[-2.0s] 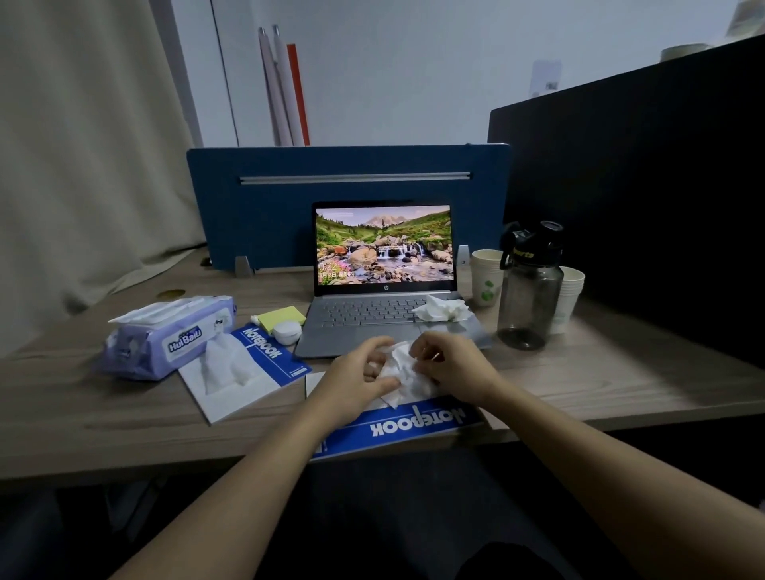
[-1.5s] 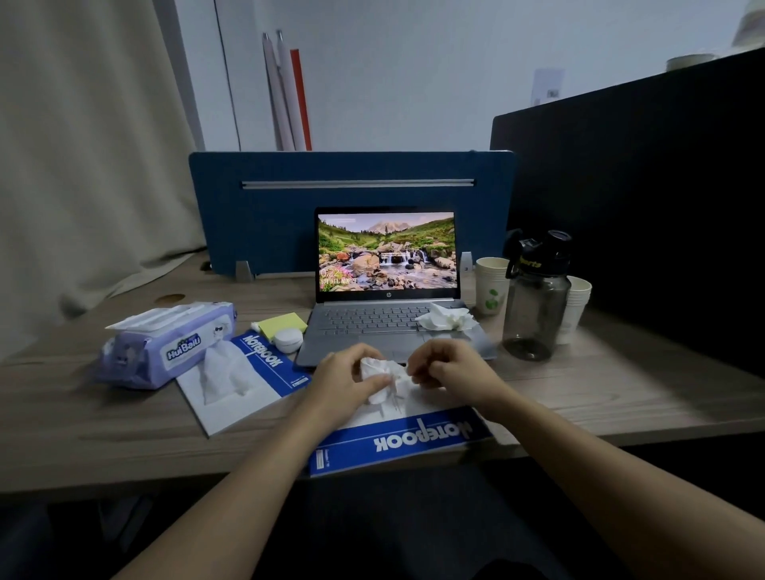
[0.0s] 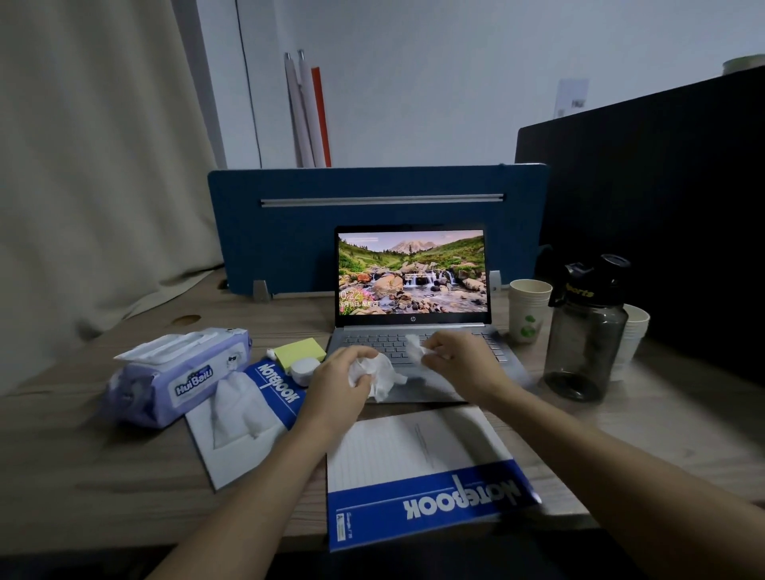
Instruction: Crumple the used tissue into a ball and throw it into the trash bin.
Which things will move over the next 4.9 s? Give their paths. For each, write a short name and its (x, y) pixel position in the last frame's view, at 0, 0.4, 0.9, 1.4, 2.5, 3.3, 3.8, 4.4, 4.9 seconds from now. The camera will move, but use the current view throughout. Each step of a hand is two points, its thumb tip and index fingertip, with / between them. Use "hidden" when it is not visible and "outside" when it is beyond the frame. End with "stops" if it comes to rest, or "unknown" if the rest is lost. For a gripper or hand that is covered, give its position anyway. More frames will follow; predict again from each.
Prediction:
white used tissue: (377, 375) (355, 383) (322, 389) (174, 411) (179, 429) (339, 408) (506, 440) outside outside
white used tissue: (416, 348) (378, 364) (337, 374) hidden hidden hidden hidden hidden hidden
white used tissue: (240, 409) (240, 409) (240, 409) (240, 409) (235, 426) (362, 400) hidden hidden hidden
left hand: (367, 371)/(378, 354) (371, 386)/(366, 355) (335, 400)/(326, 367) (193, 423)/(187, 383) (187, 432)/(201, 399) (356, 419)/(350, 393) (512, 439)/(514, 417) outside outside
right hand: (424, 356)/(425, 355) (383, 376)/(390, 378) (346, 384)/(352, 388) (273, 395)/(273, 388) (259, 416)/(246, 416) (357, 403)/(358, 395) (512, 438)/(502, 421) outside outside

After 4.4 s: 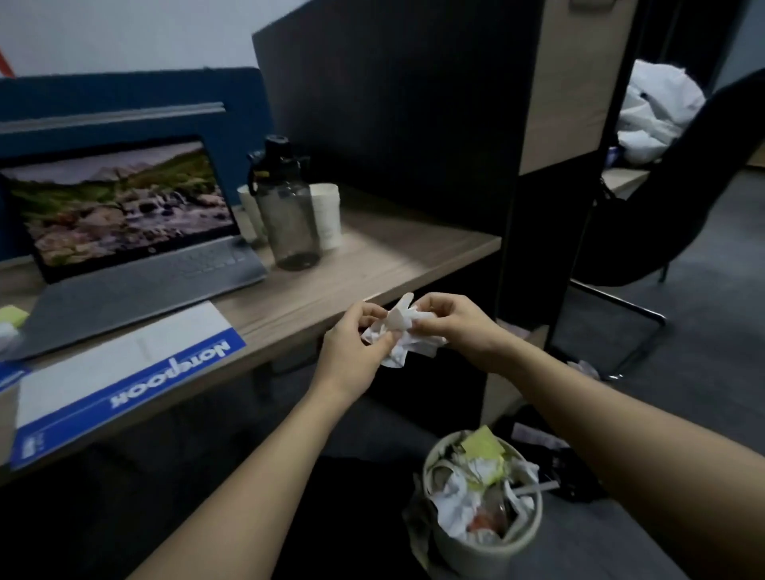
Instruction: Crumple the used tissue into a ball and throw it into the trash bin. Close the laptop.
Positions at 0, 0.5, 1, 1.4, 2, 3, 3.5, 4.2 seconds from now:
white used tissue: (403, 331) (452, 423) (473, 495) (469, 505) (472, 514) (472, 514) hidden hidden
left hand: (400, 331)/(388, 320) (450, 417)/(441, 416) (457, 499)/(461, 479) (448, 486)/(453, 472) (439, 437)/(447, 419) (358, 381)/(362, 358) (166, 333)/(175, 317) outside
right hand: (409, 329)/(413, 321) (456, 425)/(462, 418) (490, 489)/(495, 486) (494, 504)/(494, 504) (498, 484)/(501, 468) (413, 369)/(419, 358) (287, 297)/(295, 290) (66, 306)/(72, 295)

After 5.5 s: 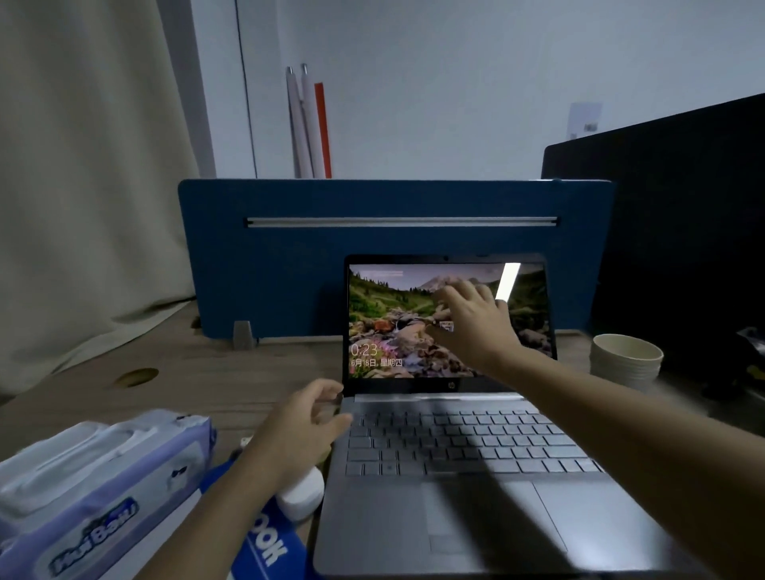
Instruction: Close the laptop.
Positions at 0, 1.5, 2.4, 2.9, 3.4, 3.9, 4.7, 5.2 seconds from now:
silver HP laptop: (454, 392) (475, 448) (497, 484) (499, 484) (469, 432) (443, 385) (436, 369) (436, 369)
left hand: (349, 413)/(347, 384) (302, 395)/(326, 390) (365, 522)/(358, 474) (390, 560)/(372, 471) (391, 488)/(370, 428) (372, 420)/(366, 393) (369, 396)/(358, 374) (374, 395)/(352, 392)
right hand: (424, 327)/(431, 293) (487, 418)/(506, 353) (497, 553)/(491, 485) (498, 576)/(488, 499) (470, 494)/(469, 445) (444, 428)/(446, 398) (438, 404)/(441, 376) (443, 398)/(444, 381)

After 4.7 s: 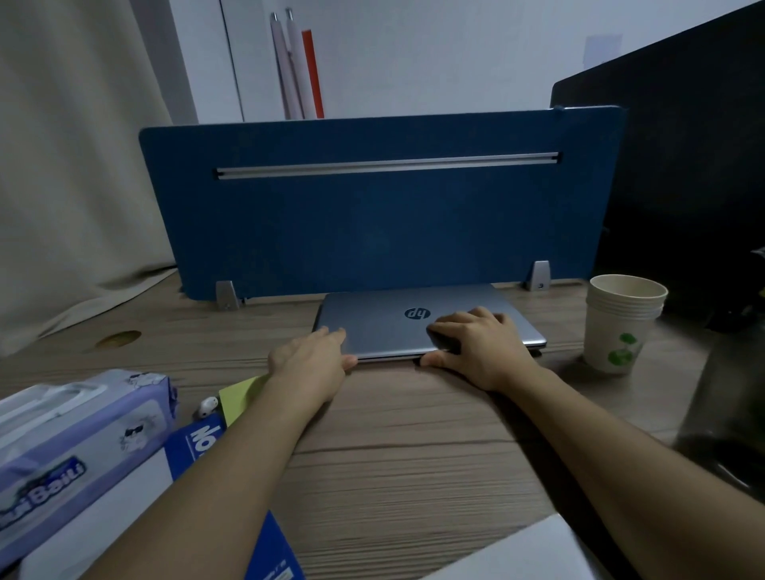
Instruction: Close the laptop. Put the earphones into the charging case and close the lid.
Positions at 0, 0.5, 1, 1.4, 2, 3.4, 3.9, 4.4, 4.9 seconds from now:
white earbud charging case: (269, 433) (269, 433) (269, 433) (269, 433) (269, 433) (276, 404) (292, 411) (310, 402) (339, 420)
left hand: (351, 350)/(341, 329) (355, 349)/(333, 347) (268, 375)/(270, 371) (167, 437)/(190, 381) (104, 451)/(136, 373) (282, 420)/(271, 349) (296, 434)/(290, 364) (299, 435)/(292, 373) (289, 437)/(294, 421)
right hand: (421, 355)/(429, 328) (427, 349)/(431, 334) (444, 387)/(433, 372) (413, 414)/(406, 405) (319, 433)/(321, 413) (307, 401)/(293, 407) (302, 389)/(292, 401) (351, 383)/(323, 399) (357, 378)/(335, 369)

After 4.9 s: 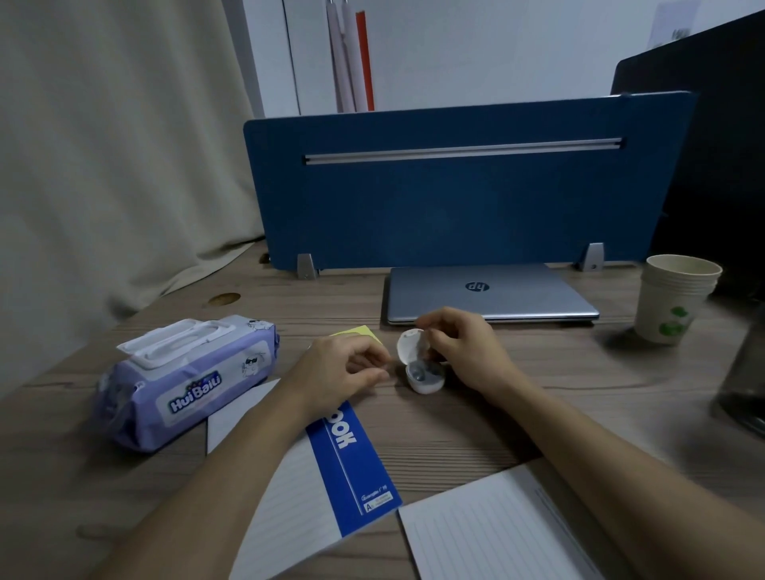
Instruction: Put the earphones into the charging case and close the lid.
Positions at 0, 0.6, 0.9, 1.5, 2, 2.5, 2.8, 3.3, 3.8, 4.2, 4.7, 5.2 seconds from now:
white earbud: hidden (345, 371) (349, 372) (390, 361) (405, 362) (413, 366) (416, 374) (418, 376) (422, 377) stops
left hand: (385, 373)/(389, 362) (348, 378)/(346, 351) (356, 369)/(341, 362) (387, 370)/(378, 363) (405, 369)/(399, 363) (416, 372)/(408, 367) (416, 379)/(410, 372) (412, 382)/(417, 375) (411, 387)/(419, 376) (346, 340)/(340, 335) (326, 351)/(322, 329) (318, 348)/(316, 329)
right hand: (435, 333)/(417, 325) (454, 323)/(441, 311) (450, 326)/(437, 318) (434, 337)/(423, 320) (425, 338)/(419, 342) (416, 337)/(413, 347) (418, 335)/(413, 347) (420, 333)/(418, 348) (422, 332)/(417, 345) (427, 329)/(423, 344) stops

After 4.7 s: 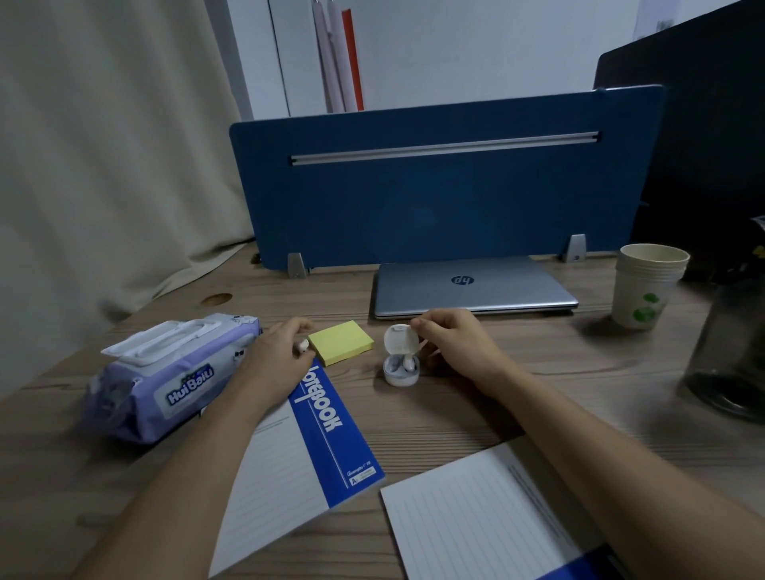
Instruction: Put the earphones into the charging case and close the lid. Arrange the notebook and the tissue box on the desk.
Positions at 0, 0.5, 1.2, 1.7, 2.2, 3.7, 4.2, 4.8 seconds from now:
white earbud charging case: (402, 359) (400, 360) (400, 360) (401, 360) (399, 361) (396, 369) (453, 339) (448, 353)
white earbud: (304, 344) (302, 346) (365, 352) (390, 357) (393, 363) hidden hidden hidden
yellow sticky note pad: (341, 342) (341, 342) (341, 342) (341, 342) (341, 342) (343, 342) (393, 365) (400, 373)
left hand: (315, 346)/(310, 326) (308, 344)/(305, 326) (377, 366)/(369, 346) (396, 365)/(394, 349) (386, 354)/(381, 331) (352, 356)/(323, 322) (391, 385)/(377, 328) (337, 346)/(336, 330)
right hand: (413, 319)/(406, 336) (412, 319)/(409, 339) (411, 319)/(406, 337) (409, 318)/(406, 339) (415, 308)/(406, 335) (383, 373)/(378, 348) (441, 342)/(436, 323) (422, 331)/(415, 319)

